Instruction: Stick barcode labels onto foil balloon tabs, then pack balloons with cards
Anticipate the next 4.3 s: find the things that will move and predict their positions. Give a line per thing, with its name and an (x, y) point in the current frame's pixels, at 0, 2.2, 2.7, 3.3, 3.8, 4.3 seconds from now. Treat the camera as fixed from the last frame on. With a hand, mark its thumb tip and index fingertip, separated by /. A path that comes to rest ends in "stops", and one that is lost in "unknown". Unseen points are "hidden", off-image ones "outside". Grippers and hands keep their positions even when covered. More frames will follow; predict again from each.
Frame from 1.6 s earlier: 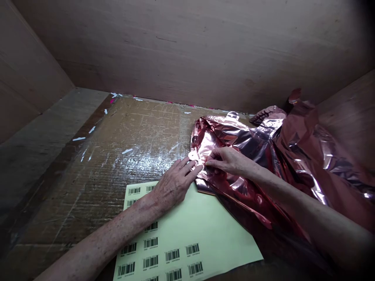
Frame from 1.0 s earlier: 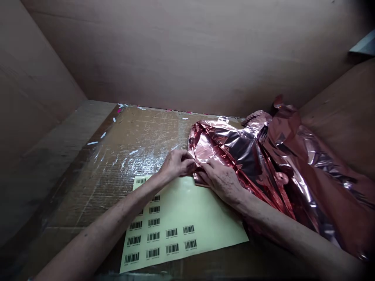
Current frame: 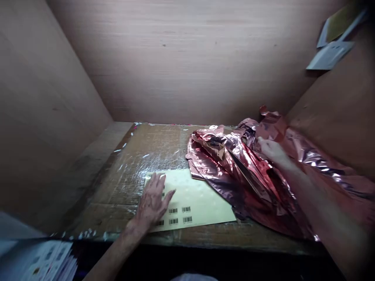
yellow barcode label sheet: (185, 201) (122, 173) stops
stack of rose-gold foil balloons: (249, 178) (240, 181) (239, 181) (250, 181) (233, 176) (216, 161)
left hand: (172, 188)/(165, 175) (192, 166)/(196, 172) (198, 168)/(196, 172) (197, 162)/(202, 172) (189, 130)/(190, 126) (192, 136)/(198, 132)

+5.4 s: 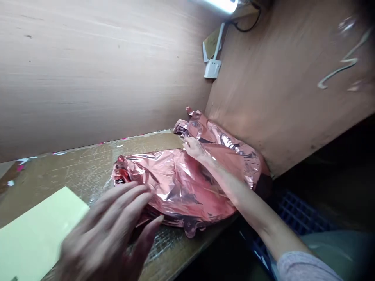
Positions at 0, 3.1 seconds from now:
stack of rose-gold foil balloons: (176, 187) (165, 245)
left hand: (147, 224)/(147, 195) outside
right hand: (179, 148)/(180, 144) (233, 258)/(225, 245)

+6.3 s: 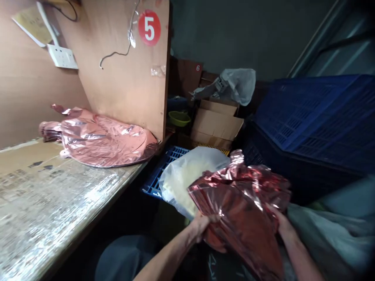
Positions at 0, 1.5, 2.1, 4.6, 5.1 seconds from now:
stack of rose-gold foil balloons: (243, 211) (189, 188) hidden hidden hidden
stack of rose-gold foil balloons: (105, 139) (105, 139) (105, 139) (90, 150) (73, 161)
left hand: (224, 221)/(219, 214) (140, 225)/(138, 213) unknown

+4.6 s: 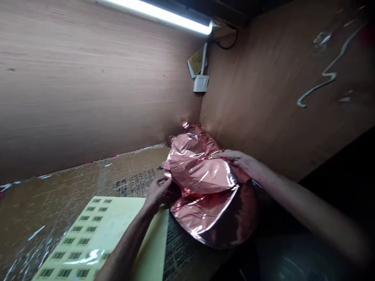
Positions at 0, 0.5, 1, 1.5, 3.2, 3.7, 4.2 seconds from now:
yellow barcode label sheet: (105, 238) (105, 238) (74, 257) (153, 119) (229, 174) stops
stack of rose-gold foil balloons: (208, 187) (191, 193) (183, 202) (183, 202) (133, 227) (142, 236) (172, 219)
left hand: (174, 178)/(170, 179) (151, 184)/(147, 181) outside (144, 269)/(149, 256) (99, 225)/(89, 232) (96, 242)/(86, 246) (142, 210)/(140, 204)
right hand: (223, 160)/(215, 159) (191, 178)/(203, 163) outside/(98, 242) (220, 175)/(212, 156) (159, 192)/(166, 192) (166, 197)/(171, 194) outside/(150, 256)

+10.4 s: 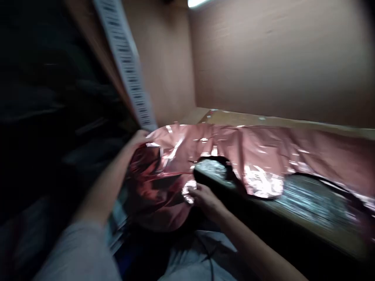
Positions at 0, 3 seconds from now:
stack of rose-gold foil balloons: (234, 156) (270, 152)
left hand: (157, 135)/(148, 140) (223, 160)/(235, 148)
right hand: (183, 188)/(182, 189) outside

